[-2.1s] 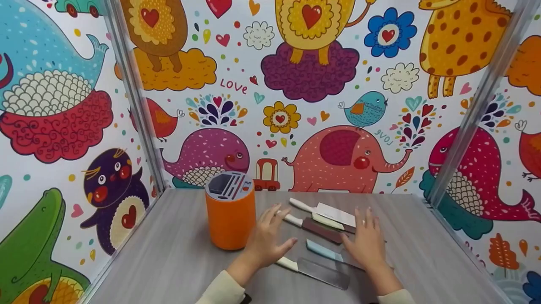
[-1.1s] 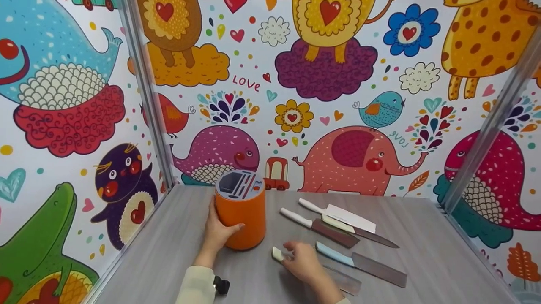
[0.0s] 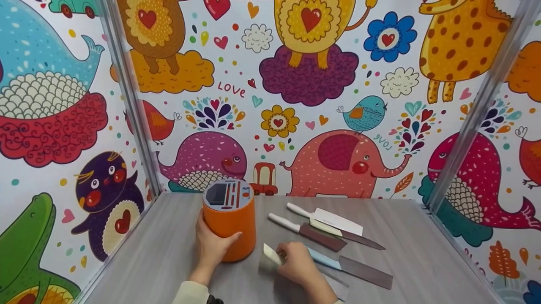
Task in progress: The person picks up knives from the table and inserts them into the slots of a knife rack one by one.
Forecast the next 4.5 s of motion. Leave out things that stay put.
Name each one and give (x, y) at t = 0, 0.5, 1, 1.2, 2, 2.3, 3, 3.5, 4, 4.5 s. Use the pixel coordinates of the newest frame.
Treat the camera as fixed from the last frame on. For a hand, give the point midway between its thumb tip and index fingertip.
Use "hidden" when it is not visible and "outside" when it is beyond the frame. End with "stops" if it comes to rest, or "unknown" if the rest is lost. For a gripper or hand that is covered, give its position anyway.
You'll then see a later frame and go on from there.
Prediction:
cream-handled cleaver: (304, 272) (301, 252) (301, 248) (296, 250) (282, 256) (283, 256) (272, 249) (255, 230) (245, 222) (247, 220)
left hand: (221, 222) (221, 226) (212, 217) (236, 219) (284, 246) (285, 247) (275, 242) (255, 226) (241, 219) (234, 217)
right hand: (280, 266) (286, 244) (294, 235) (291, 235) (278, 240) (279, 240) (284, 230) (272, 224) (253, 236) (246, 237)

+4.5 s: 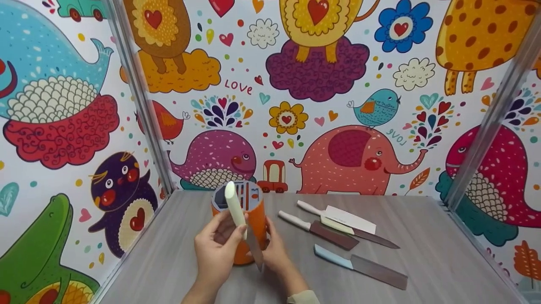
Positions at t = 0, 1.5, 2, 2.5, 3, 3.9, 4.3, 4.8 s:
cream-handled cleaver: (244, 228) (219, 164) (221, 164) (225, 168) (233, 178) (236, 183) stops
left hand: (241, 218) (212, 155) (213, 153) (219, 159) (229, 172) (235, 180) (234, 180) (220, 181)

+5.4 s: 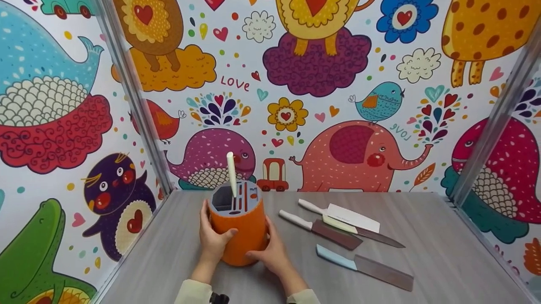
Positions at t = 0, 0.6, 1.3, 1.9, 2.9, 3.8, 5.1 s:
blue-handled cleaver: (362, 265) (362, 265) (362, 265) (362, 265) (362, 268) (335, 240) (299, 243)
left hand: (222, 213) (227, 222) (227, 222) (227, 221) (227, 222) (227, 222) (249, 220)
right hand: (256, 235) (261, 237) (307, 244) (328, 255) (341, 263) (329, 234) (299, 232)

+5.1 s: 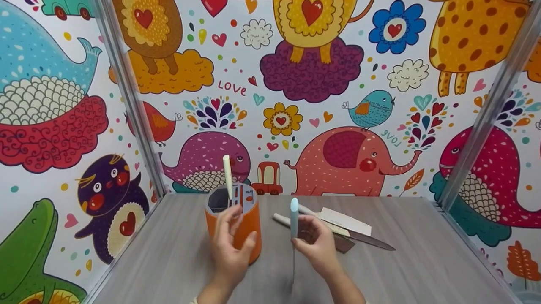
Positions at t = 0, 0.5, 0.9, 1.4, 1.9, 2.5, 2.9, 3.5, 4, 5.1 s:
blue-handled cleaver: (294, 242) (279, 251) (275, 252) (268, 250) (260, 244) (250, 237) (244, 234) (233, 212) (218, 182) (211, 170)
left hand: (245, 221) (275, 231) (278, 234) (273, 231) (264, 225) (252, 219) (247, 218) (230, 191) (213, 164) (204, 153)
right hand: (293, 234) (275, 242) (271, 244) (267, 243) (276, 223) (262, 233) (253, 235) stops

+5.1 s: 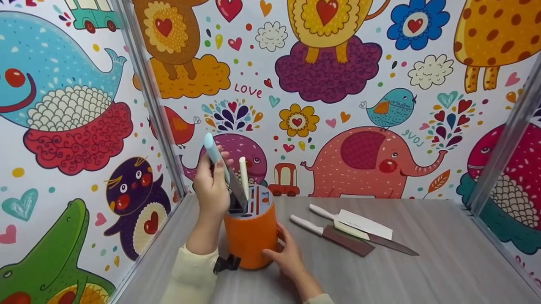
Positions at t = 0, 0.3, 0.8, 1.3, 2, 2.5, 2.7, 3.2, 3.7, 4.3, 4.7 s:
blue-handled cleaver: (227, 173) (230, 175) (238, 182) (239, 186) (241, 189) (244, 193) stops
left hand: (221, 157) (226, 159) (238, 172) (240, 181) (244, 187) (232, 187) (227, 198) (235, 215) (239, 219) stops

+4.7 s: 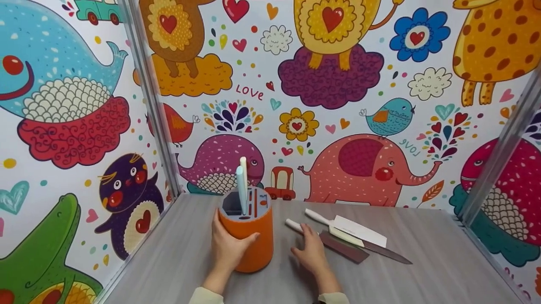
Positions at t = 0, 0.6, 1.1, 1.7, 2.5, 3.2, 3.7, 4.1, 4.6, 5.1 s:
white-handled knife with dark rectangular blade: (327, 240) (326, 243) (321, 263) (315, 253) (316, 238) (304, 240) (293, 242) (274, 250) (268, 253) (254, 253)
left hand: (237, 222) (237, 222) (237, 222) (237, 222) (236, 222) (238, 216) (262, 223) (270, 226) (269, 227) (261, 223)
right hand: (295, 239) (297, 248) (296, 261) (296, 247) (310, 227) (299, 225) (286, 228) (266, 240) (261, 242) (281, 234)

